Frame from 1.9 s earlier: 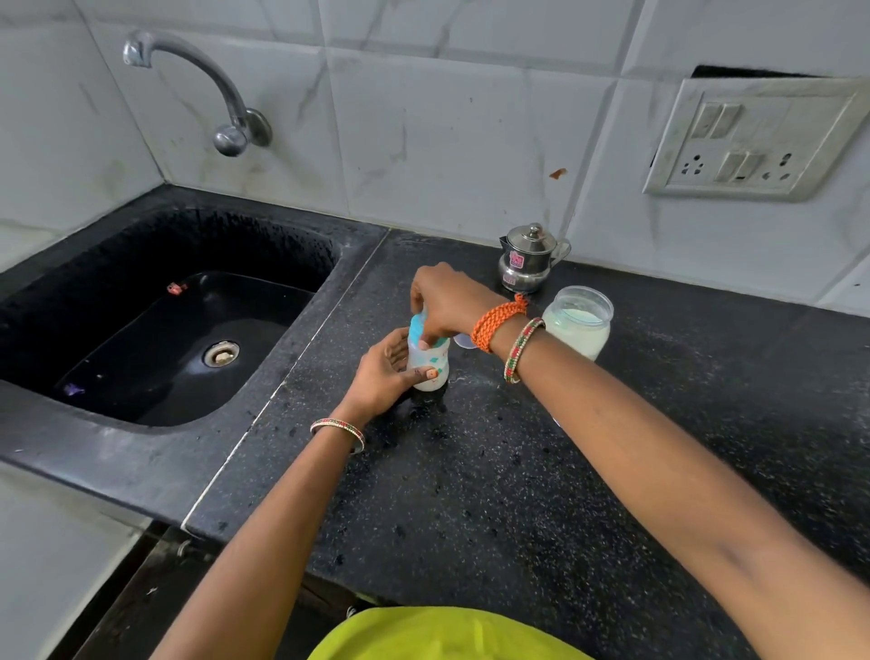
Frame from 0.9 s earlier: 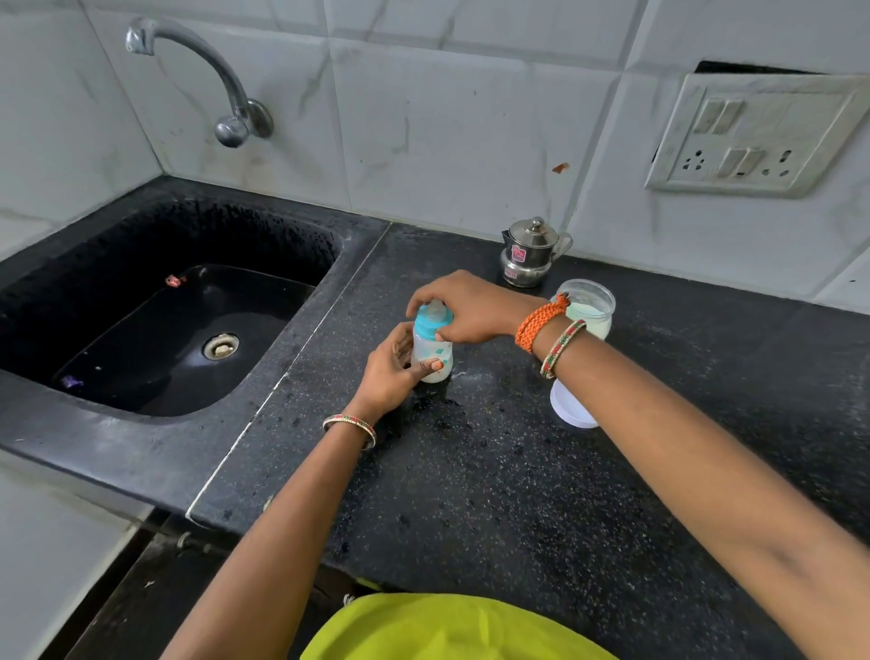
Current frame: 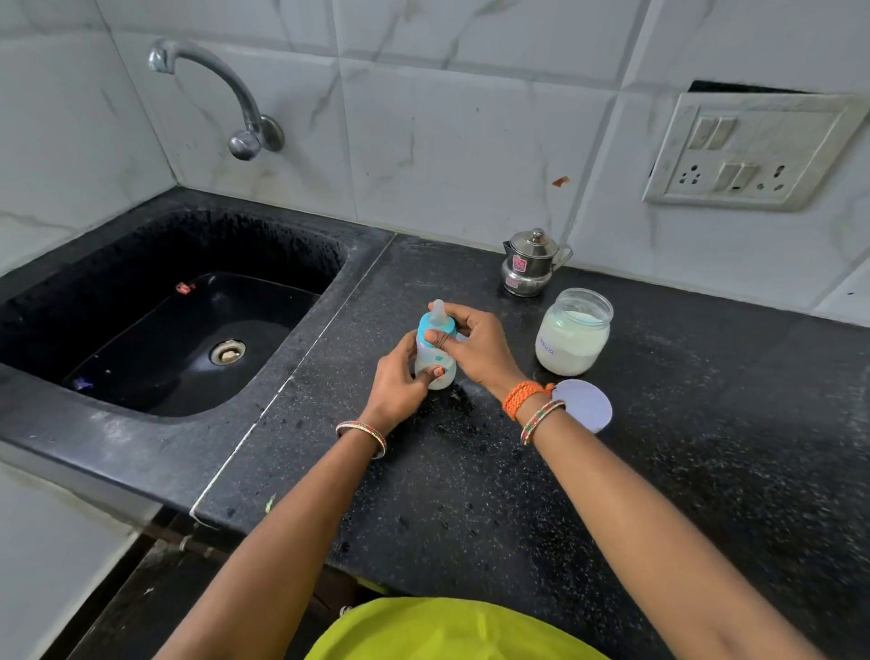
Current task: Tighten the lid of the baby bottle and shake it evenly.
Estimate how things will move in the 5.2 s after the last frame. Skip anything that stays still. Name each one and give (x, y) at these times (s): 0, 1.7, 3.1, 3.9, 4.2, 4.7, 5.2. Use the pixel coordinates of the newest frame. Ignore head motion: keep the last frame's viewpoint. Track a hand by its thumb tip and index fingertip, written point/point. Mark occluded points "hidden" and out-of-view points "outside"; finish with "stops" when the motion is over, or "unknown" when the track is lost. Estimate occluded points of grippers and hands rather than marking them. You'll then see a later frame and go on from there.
translucent baby bottle: (435, 362) (446, 349) (431, 352) (440, 352) (440, 352) (435, 340) (525, 230)
blue bottle ring with nipple: (436, 327) (442, 321) (437, 330) (435, 326) (438, 328) (440, 312) (556, 187)
clear domed bottle cap: (476, 332) (476, 332) (438, 307) (442, 307) (437, 306) (442, 291) (578, 152)
left hand: (439, 368)/(433, 333) (437, 355)/(427, 335) (447, 367)/(435, 343) (457, 368)/(437, 336) (455, 369)/(435, 332) (452, 355)/(435, 327) (488, 275)/(485, 247)
right hand: (427, 335)/(433, 307) (424, 322)/(444, 307) (427, 316)/(433, 294) (435, 313)/(440, 290) (438, 314)/(428, 303) (424, 336)/(451, 266) (524, 207)/(585, 136)

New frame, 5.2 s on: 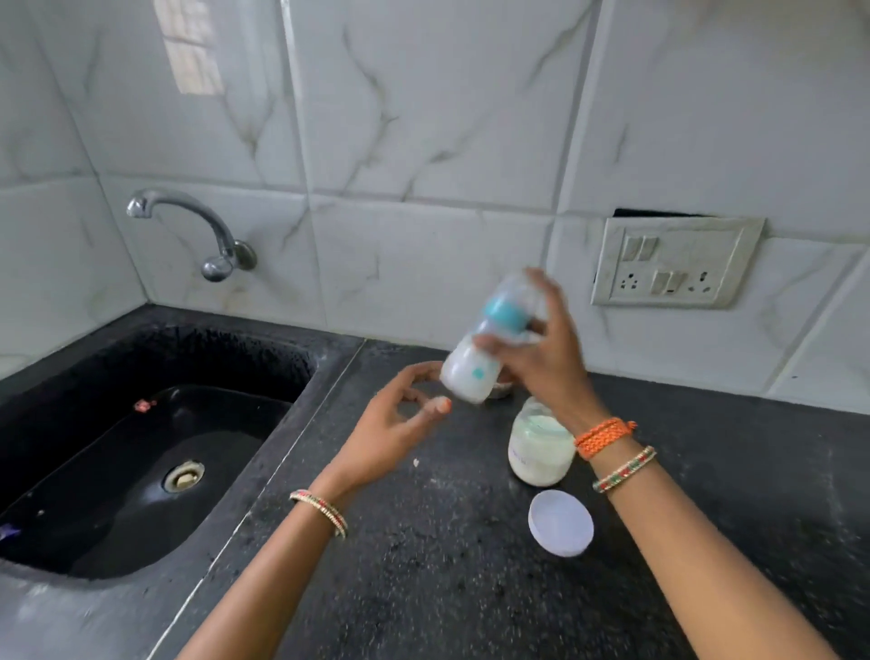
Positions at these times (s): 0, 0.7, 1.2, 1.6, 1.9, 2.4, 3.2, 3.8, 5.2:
translucent baby bottle: (481, 354) (478, 363) (466, 376) (470, 389) (465, 363) (535, 309) (474, 351) (505, 321) (427, 366)
blue bottle ring with nipple: (506, 314) (508, 324) (488, 332) (497, 350) (487, 318) (594, 313) (526, 318) (561, 309) (462, 322)
clear domed bottle cap: (518, 293) (524, 304) (503, 311) (514, 328) (498, 297) (626, 315) (554, 302) (591, 306) (480, 298)
left hand: (449, 402)/(446, 370) (436, 365)/(461, 384) (455, 376)/(473, 376) (469, 386)/(459, 384) (468, 365)/(460, 362) (409, 390)/(417, 385) (424, 390)/(427, 380) (429, 382)/(443, 379) (396, 361)/(426, 364)
right hand: (478, 334)/(526, 270) (477, 344)/(525, 288) (496, 307)/(491, 296) (496, 317)/(501, 333) (447, 331)/(504, 271) (537, 293)/(613, 292) (494, 325)/(568, 274) (501, 321)/(565, 281) (443, 329)/(491, 269)

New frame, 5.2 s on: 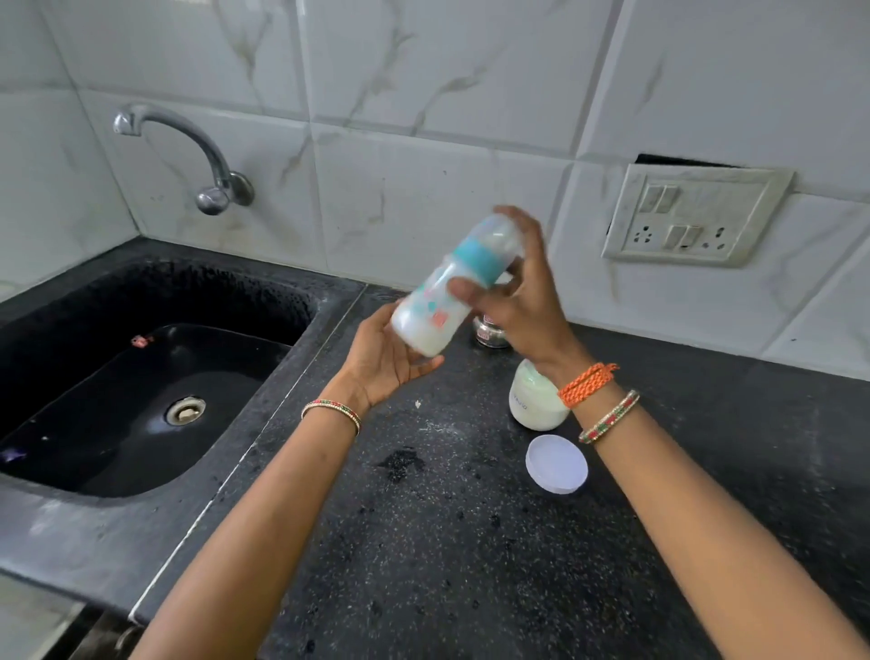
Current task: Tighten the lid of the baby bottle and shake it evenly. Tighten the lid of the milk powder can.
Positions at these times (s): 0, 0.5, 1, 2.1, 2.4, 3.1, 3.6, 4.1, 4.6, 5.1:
translucent baby bottle: (440, 303) (455, 325) (459, 369) (436, 394) (440, 390) (446, 405) stops
blue bottle ring with nipple: (478, 260) (473, 266) (464, 321) (451, 359) (453, 362) (447, 379) stops
clear domed bottle cap: (499, 235) (481, 235) (468, 293) (460, 346) (466, 340) (449, 360) stops
clear milk powder jar: (537, 396) (537, 396) (537, 396) (537, 396) (537, 396) (537, 396) (537, 396) (561, 384) (552, 415) (547, 430)
round lavender-white jar lid: (556, 463) (556, 463) (556, 463) (556, 463) (556, 463) (556, 463) (566, 468) (629, 332) (572, 374) (557, 398)
left hand: (404, 302)/(433, 307) (378, 311)/(410, 314) (395, 319)/(423, 324) (430, 406)/(431, 369) (421, 391)/(423, 371) (451, 434)/(457, 428) (507, 424)/(512, 401) (565, 408)/(517, 347) (561, 446)/(534, 392) (558, 449)/(530, 386)
right hand: (460, 266)/(511, 206) (459, 286)/(483, 201) (451, 345)/(458, 273) (428, 353)/(477, 319) (435, 341)/(468, 339) (489, 408)/(500, 417) (532, 469)/(554, 419) (599, 322)/(640, 322) (529, 393)/(563, 390) (542, 430)/(540, 367)

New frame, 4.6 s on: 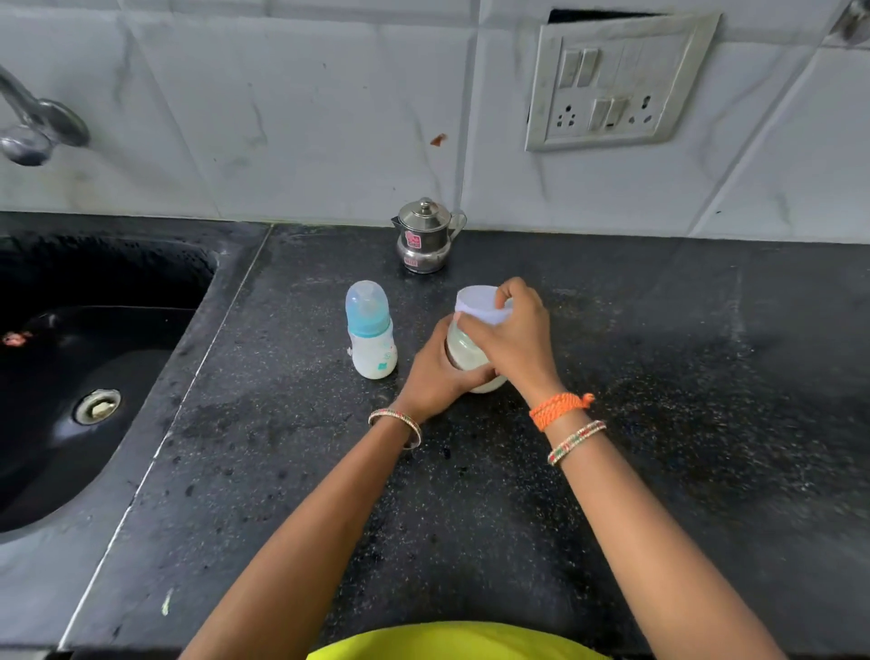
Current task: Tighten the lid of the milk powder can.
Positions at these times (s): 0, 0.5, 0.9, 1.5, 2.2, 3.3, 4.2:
round lavender-white jar lid: (483, 302) (467, 337) (475, 329) (469, 341) (477, 333) (479, 331) (490, 310)
right hand: (459, 319)/(495, 310) (478, 356)/(467, 290) (486, 347)/(457, 287) (442, 295)/(513, 315) (453, 294)/(492, 266) (476, 370)/(432, 301) (446, 306)/(458, 299)

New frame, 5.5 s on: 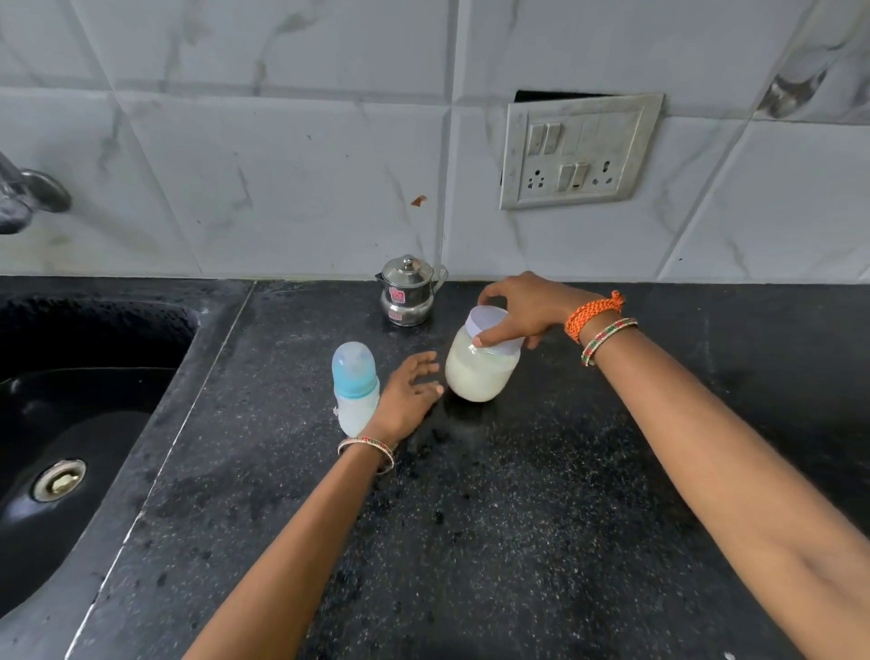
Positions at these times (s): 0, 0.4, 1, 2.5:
translucent baby bottle: (357, 408) (357, 408) (357, 408) (441, 384)
blue bottle ring with nipple: (355, 381) (355, 381) (355, 381) (444, 365)
clear domed bottle cap: (353, 362) (353, 362) (353, 362) (445, 345)
clear milk powder jar: (481, 361) (489, 305) (489, 292) (490, 295)
round lavender-white jar lid: (492, 327) (491, 277) (488, 264) (495, 266)
left hand: (440, 389)/(432, 357) (466, 342)/(470, 322) (466, 340)/(467, 318) (382, 406)/(402, 390)
right hand: (475, 341)/(479, 309) (512, 281)/(472, 284) (474, 286)/(471, 249) (412, 384)/(456, 365)

